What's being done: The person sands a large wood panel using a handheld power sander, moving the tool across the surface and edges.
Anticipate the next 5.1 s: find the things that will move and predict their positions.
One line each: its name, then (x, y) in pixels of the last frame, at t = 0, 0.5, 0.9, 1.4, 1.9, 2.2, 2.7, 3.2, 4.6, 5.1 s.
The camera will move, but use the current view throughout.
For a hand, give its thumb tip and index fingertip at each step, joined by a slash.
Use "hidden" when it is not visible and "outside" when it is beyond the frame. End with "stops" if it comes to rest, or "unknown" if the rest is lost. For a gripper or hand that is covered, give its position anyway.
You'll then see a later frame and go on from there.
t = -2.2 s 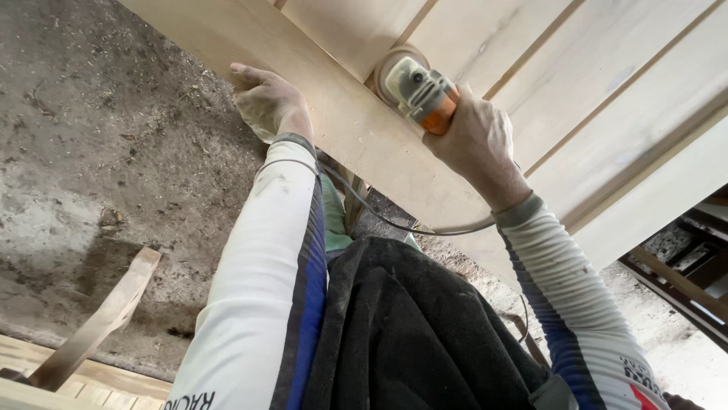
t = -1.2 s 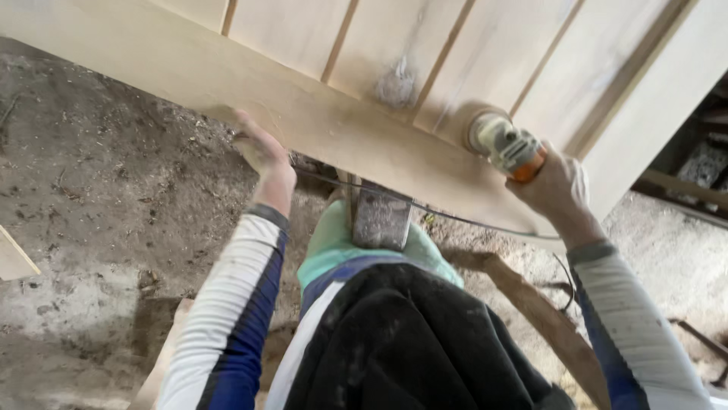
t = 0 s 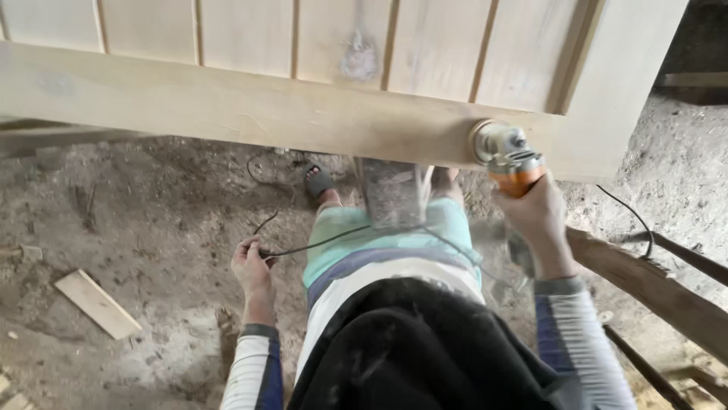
orange and grey corded power sander: (512, 162) (389, 106) (481, 142) (581, 142) (397, 59) (371, 66) (542, 110) (586, 121) (420, 74) (515, 112)
left hand: (255, 240)/(258, 236) (264, 180)/(267, 176) (350, 155)/(356, 150) (351, 135)/(357, 132) (336, 140)/(341, 138) (352, 140)/(346, 134) (489, 150)/(485, 142) (480, 166)/(472, 161) (419, 83)/(431, 100) (522, 122)/(516, 132)
right hand: (497, 188)/(523, 170) (391, 137)/(413, 120) (478, 164)/(496, 158) (553, 160)/(572, 159) (398, 88)/(419, 79) (378, 97)/(397, 82) (530, 136)/(554, 128) (565, 140)/(582, 136) (421, 89)/(445, 91) (526, 132)/(537, 133)

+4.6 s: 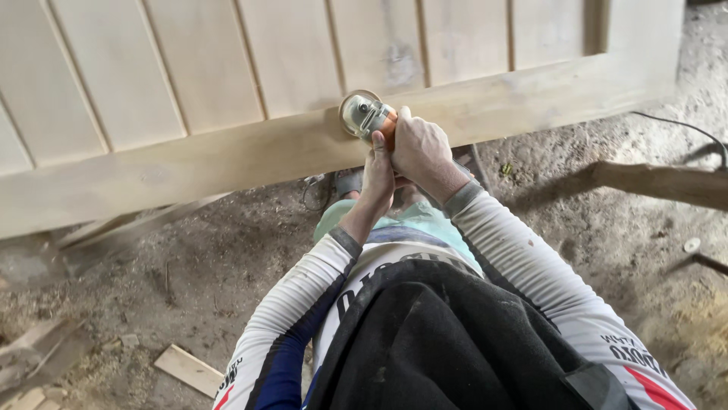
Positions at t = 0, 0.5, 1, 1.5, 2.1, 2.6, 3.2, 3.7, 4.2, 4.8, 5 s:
orange and grey corded power sander: (373, 121) (488, 117) (576, 103) (600, 100) (605, 127) (610, 103) (596, 246) (424, 181) (260, 208) (351, 185) (373, 179)
left hand: (374, 132)/(397, 133) (496, 129)/(499, 131) (589, 112)/(581, 116) (615, 111)/(586, 131) (619, 140)/(593, 155) (607, 113)/(579, 128) (603, 260)/(591, 267) (429, 200)/(435, 199) (258, 224)/(285, 196) (357, 202)/(374, 179) (382, 196)/(396, 178)
right hand: (377, 139)/(403, 129) (506, 135)/(518, 131) (582, 123)/(601, 119) (602, 116)/(612, 122) (604, 143)/(615, 149) (594, 121)/(615, 129) (578, 266)/(602, 273) (428, 207)/(446, 195) (282, 228)/(293, 209) (374, 211)/(388, 191) (396, 201)/(410, 186)

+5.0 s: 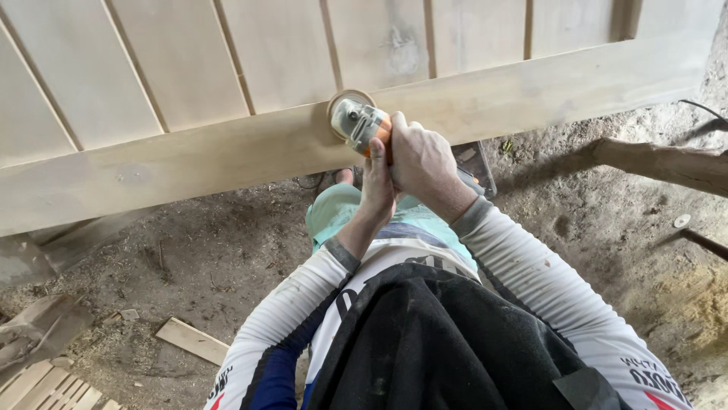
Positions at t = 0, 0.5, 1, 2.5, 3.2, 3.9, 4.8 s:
orange and grey corded power sander: (364, 126) (450, 108) (546, 102) (306, 134) (413, 120) (542, 93) (448, 108)
left hand: (372, 142)/(390, 130) (464, 119)/(468, 118) (567, 121)/(540, 143) (312, 144)/(339, 129) (419, 132)/(434, 127) (560, 107)/(547, 104) (461, 126)/(463, 131)
right hand: (387, 148)/(402, 133) (464, 134)/(480, 123) (519, 132)/(550, 121) (329, 151)/(340, 137) (425, 150)/(445, 133) (549, 115)/(565, 112) (439, 143)/(472, 128)

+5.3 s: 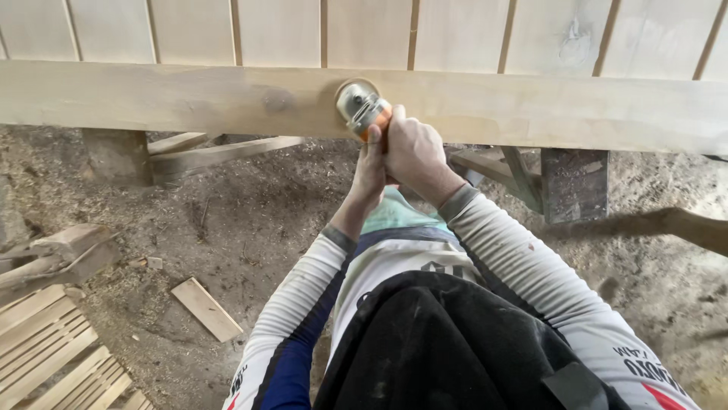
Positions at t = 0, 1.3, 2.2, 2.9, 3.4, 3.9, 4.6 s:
orange and grey corded power sander: (367, 114) (527, 143) (596, 160) (699, 172) (654, 141) (419, 102) (439, 143)
left hand: (372, 129)/(389, 116) (535, 160)/(535, 157) (608, 180)/(595, 170) (715, 194)/(682, 200) (672, 160)/(628, 186) (421, 117)/(427, 116) (447, 162)/(458, 151)
right hand: (380, 138)/(397, 127) (530, 173)/(560, 158) (593, 193)/(626, 179) (703, 188)/(722, 188) (627, 169)/(653, 163) (424, 132)/(445, 124) (455, 166)/(470, 154)

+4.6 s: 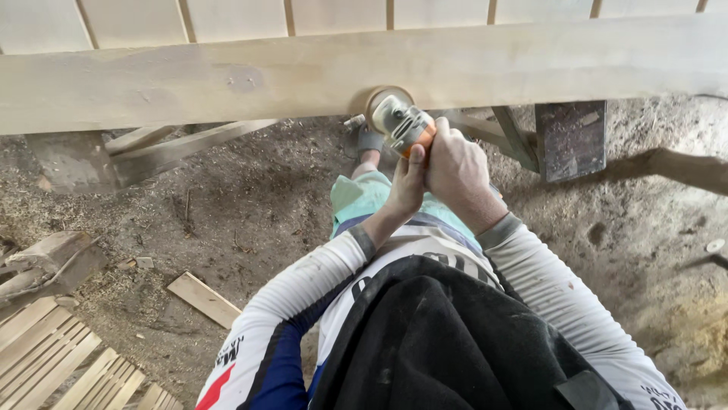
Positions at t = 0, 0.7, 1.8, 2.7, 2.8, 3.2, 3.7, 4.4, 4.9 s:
orange and grey corded power sander: (406, 128) (492, 133) (580, 150) (698, 136) (704, 134) (600, 113) (440, 97) (539, 142) (640, 138)
left hand: (415, 148)/(428, 133) (502, 156)/(506, 152) (590, 174)/(584, 169) (723, 157)/(683, 168) (727, 152)/(681, 164) (612, 134)/(581, 138) (445, 118)/(449, 109) (561, 166)/(557, 154) (656, 162)/(633, 162)
right hand: (423, 152)/(438, 137) (497, 160)/(525, 147) (581, 178)/(610, 168) (684, 156)/(712, 154) (681, 152)/(710, 152) (581, 140)/(610, 139) (444, 139)/(469, 124) (552, 166)/(570, 159) (643, 160)/(660, 156)

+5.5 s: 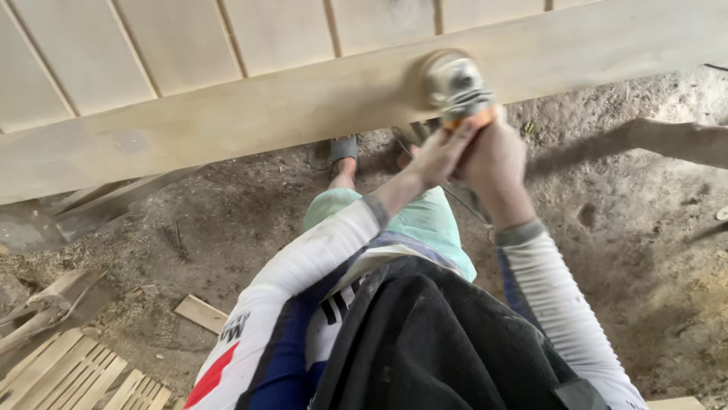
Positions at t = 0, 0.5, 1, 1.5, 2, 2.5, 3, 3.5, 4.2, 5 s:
orange and grey corded power sander: (463, 97) (304, 142) (431, 125) (399, 84) (314, 105) (470, 85) (320, 108) (475, 99) (623, 112) (467, 83)
left hand: (466, 124)/(473, 119) (307, 168)/(338, 139) (438, 144)/(448, 128) (397, 106)/(415, 101) (318, 130)/(341, 103) (475, 114)/(483, 132) (324, 132)/(347, 107) (482, 118)/(482, 106) (640, 131)/(618, 142) (465, 106)/(462, 119)
right hand: (452, 137)/(483, 123) (328, 173)/(342, 150) (437, 155)/(461, 136) (398, 121)/(426, 105) (340, 132)/(353, 113) (454, 128)/(491, 110) (349, 129)/(359, 117) (492, 126)/(510, 117) (627, 134)/(639, 141) (453, 115)/(482, 115)

